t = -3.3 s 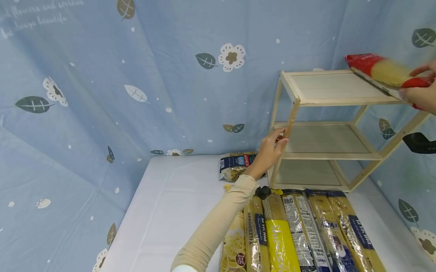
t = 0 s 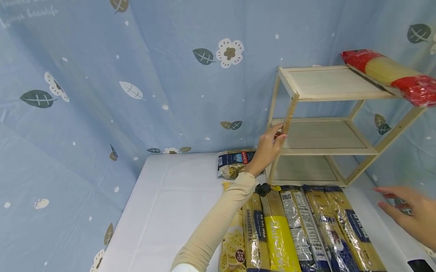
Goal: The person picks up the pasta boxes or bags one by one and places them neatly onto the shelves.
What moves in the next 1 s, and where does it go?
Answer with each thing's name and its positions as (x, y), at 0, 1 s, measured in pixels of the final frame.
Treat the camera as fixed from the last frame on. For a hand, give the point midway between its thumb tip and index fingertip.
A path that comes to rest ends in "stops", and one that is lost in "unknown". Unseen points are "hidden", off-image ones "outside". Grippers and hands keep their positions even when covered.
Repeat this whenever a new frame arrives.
right hand: (379, 198) (360, 221)

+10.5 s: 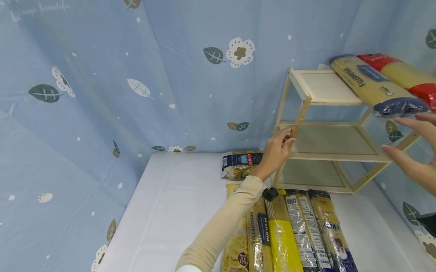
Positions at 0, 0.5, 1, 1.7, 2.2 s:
right hand: (399, 126) (384, 164) (367, 194) (352, 218) (347, 227)

